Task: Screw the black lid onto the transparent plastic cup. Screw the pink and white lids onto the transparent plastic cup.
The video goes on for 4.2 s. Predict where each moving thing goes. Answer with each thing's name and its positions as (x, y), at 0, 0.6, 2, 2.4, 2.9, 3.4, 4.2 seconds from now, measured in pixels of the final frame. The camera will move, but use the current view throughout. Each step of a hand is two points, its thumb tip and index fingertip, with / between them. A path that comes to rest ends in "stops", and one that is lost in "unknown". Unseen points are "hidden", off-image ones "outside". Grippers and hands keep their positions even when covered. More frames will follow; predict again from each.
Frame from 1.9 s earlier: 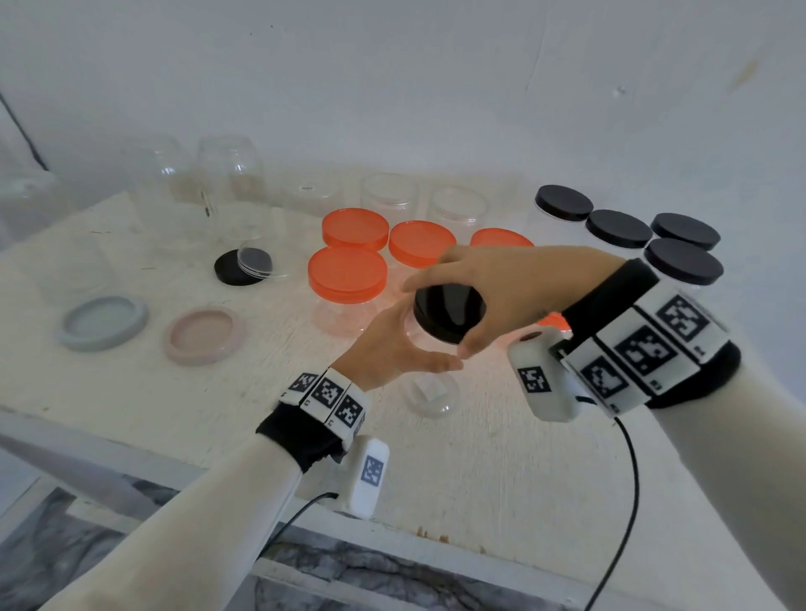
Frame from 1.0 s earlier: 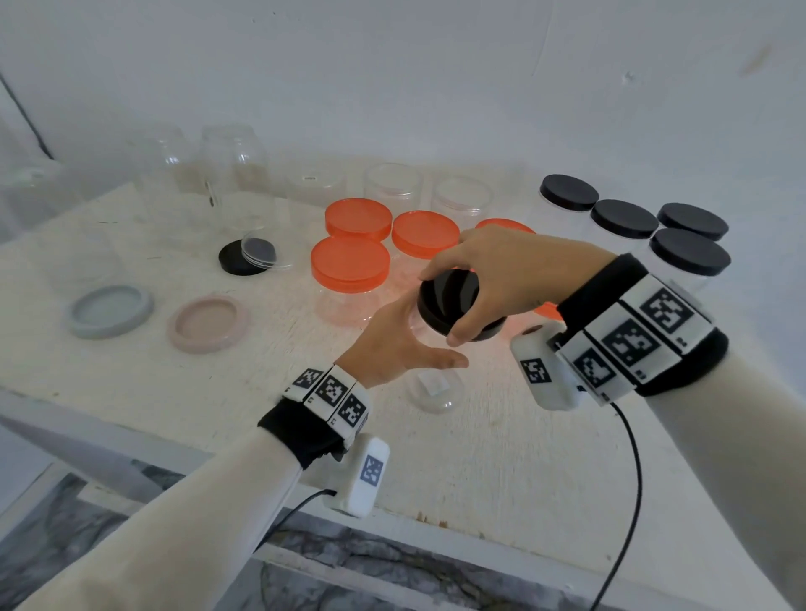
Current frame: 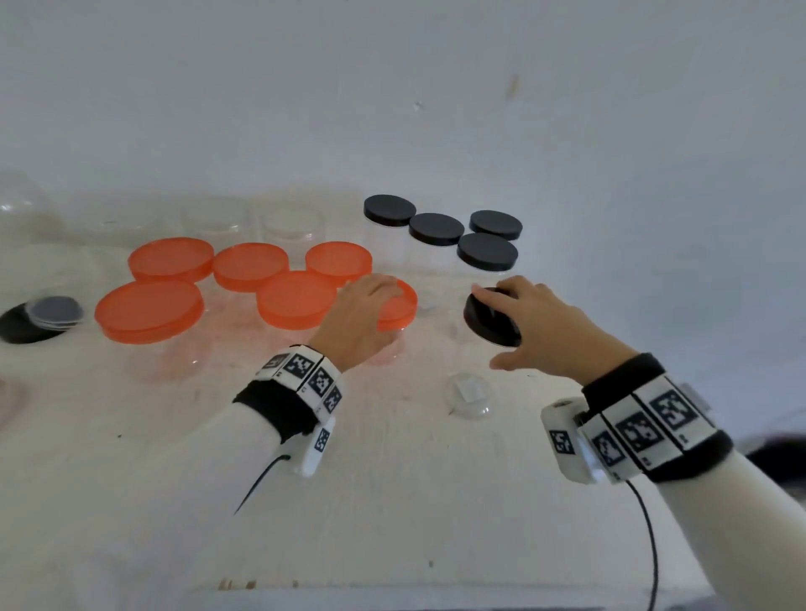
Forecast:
black screw lid: (495, 316) (495, 292) hidden hidden hidden hidden hidden
clear plastic jar with label: (479, 367) (486, 343) hidden hidden hidden hidden hidden
pink lid: (8, 403) (8, 403) (8, 403) (16, 400) (28, 386) outside outside
large jar with orange lid: (154, 329) (154, 329) (121, 323) (134, 332) (139, 336) (147, 320) (147, 320)
small jar with orange lid: (173, 265) (173, 265) (173, 265) (152, 269) (93, 296) (83, 294) (126, 278)
left hand: (396, 329)/(399, 289) (401, 322)/(395, 287) outside/(24, 365) outside/(46, 363) outside/(54, 353) outside/(11, 344) outside
right hand: (487, 361)/(471, 283) (485, 339)/(490, 287) (89, 338)/(109, 274) (118, 345)/(129, 283) (137, 353)/(148, 288) (94, 321)/(105, 265) (74, 281)/(101, 248)

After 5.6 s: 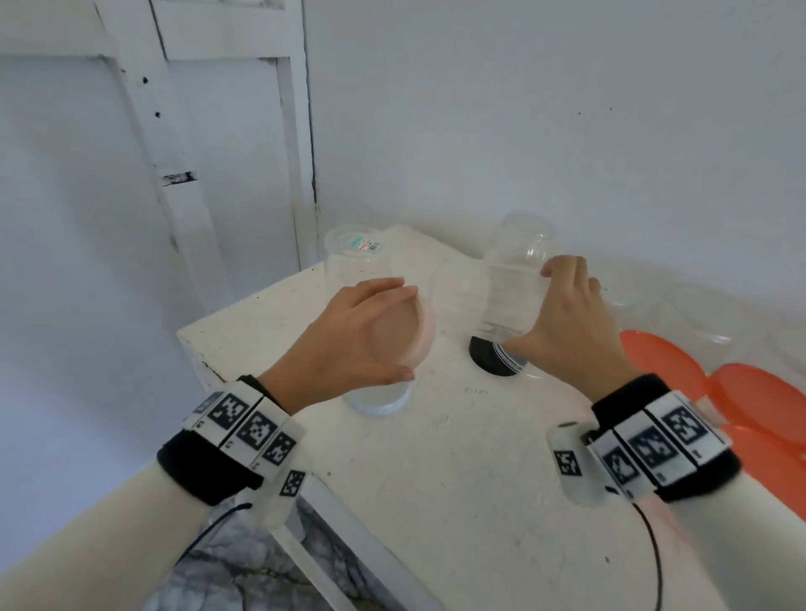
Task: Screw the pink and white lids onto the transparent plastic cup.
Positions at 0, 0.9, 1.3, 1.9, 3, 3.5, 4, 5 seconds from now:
pink lid: (401, 333) (497, 290) (571, 322) (613, 352) (591, 344) (588, 346) stops
wide clear plastic jar: (516, 283) (542, 363) (556, 387) (558, 402) (550, 401) stops
left hand: (417, 376)/(417, 286) (515, 318)/(511, 248) (586, 351)/(596, 287) (628, 386)/(639, 330) (583, 416)/(571, 327) (567, 411)/(580, 340) (560, 409)/(574, 345) (560, 408)/(572, 343)
right hand: (507, 339)/(542, 275) (517, 432)/(577, 362) (533, 437)/(587, 371) (544, 438)/(589, 384) (589, 374)/(541, 293) (605, 385)/(527, 325) (590, 393)/(527, 325) (586, 398)/(525, 322)

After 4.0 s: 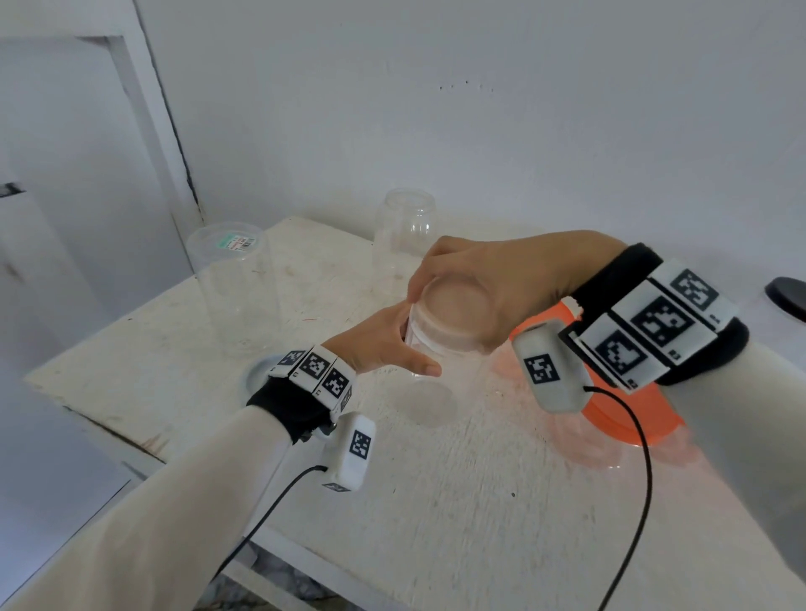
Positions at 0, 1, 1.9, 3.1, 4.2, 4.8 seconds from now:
pink lid: (456, 310) (453, 313) (459, 316) (407, 319) (315, 200) (318, 197)
wide clear plastic jar: (438, 367) (437, 369) (441, 373) (397, 374) (309, 251) (318, 246)
left hand: (446, 372)/(457, 310) (448, 371)/(457, 308) (461, 377)/(461, 305) (289, 274)/(282, 241) (265, 255)/(253, 213) (250, 292)/(224, 228)
right hand: (467, 352)/(406, 299) (464, 357)/(403, 297) (459, 355)/(408, 285) (417, 372)/(361, 283) (303, 249)/(301, 194) (239, 248)/(234, 200)

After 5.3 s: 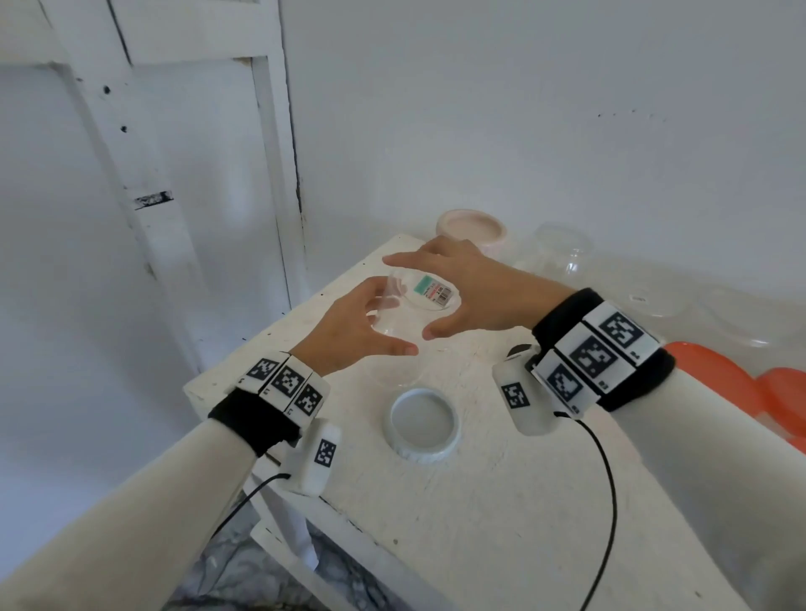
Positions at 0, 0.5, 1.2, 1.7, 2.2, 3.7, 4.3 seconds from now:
black screw lid: (519, 350) (519, 350) (518, 373) (504, 386) (520, 326) (638, 369) (629, 370)
clear plastic jar with label: (409, 315) (603, 312) (703, 345) (663, 332) (630, 373) (625, 429) (631, 431)
left hand: (421, 349)/(400, 288) (497, 351)/(496, 296) (524, 403)/(534, 373) (514, 413)/(535, 371) (557, 355)/(560, 313) (709, 423)/(697, 354) (699, 457)/(633, 350)
right hand: (420, 332)/(384, 253) (667, 359)/(662, 271) (743, 420)/(795, 350) (672, 423)/(722, 353) (639, 446)/(666, 368) (629, 459)/(661, 383) (671, 427)/(626, 324)

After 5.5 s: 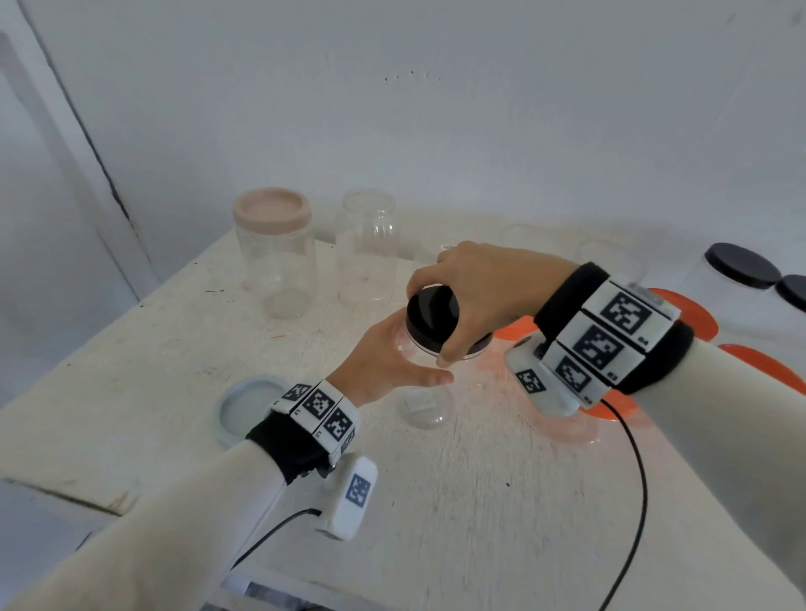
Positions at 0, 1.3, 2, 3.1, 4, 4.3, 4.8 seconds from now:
right hand: (431, 363)/(407, 301) (475, 364)/(396, 323) (440, 374)/(402, 312) (442, 379)/(399, 316) (450, 373)/(404, 307) (472, 378)/(397, 319) (474, 376)/(396, 325)

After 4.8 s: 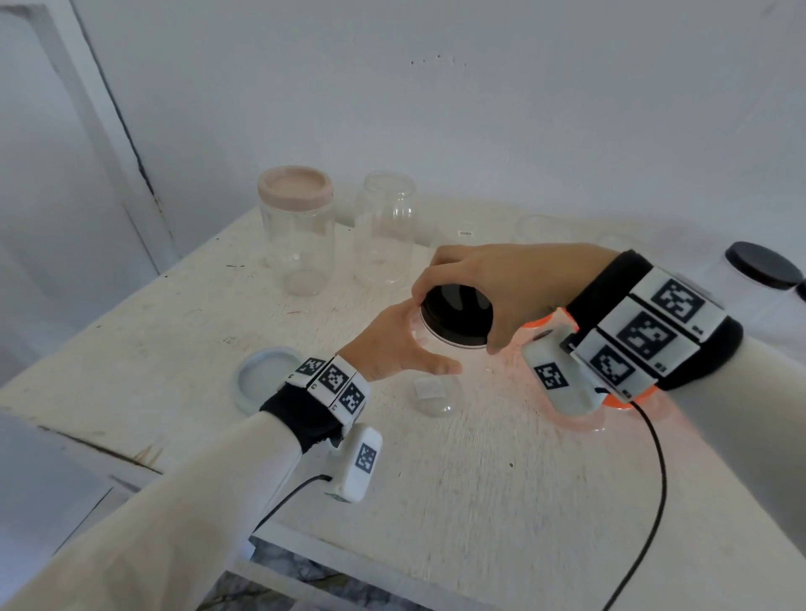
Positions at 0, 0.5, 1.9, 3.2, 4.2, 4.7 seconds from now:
left hand: (467, 364)/(460, 306) (461, 367)/(456, 307) (465, 368)/(461, 305) (476, 376)/(470, 313) stops
right hand: (485, 354)/(412, 302) (487, 352)/(413, 301) (467, 361)/(412, 298) (423, 334)/(459, 298) (466, 361)/(422, 303) (472, 368)/(417, 306)

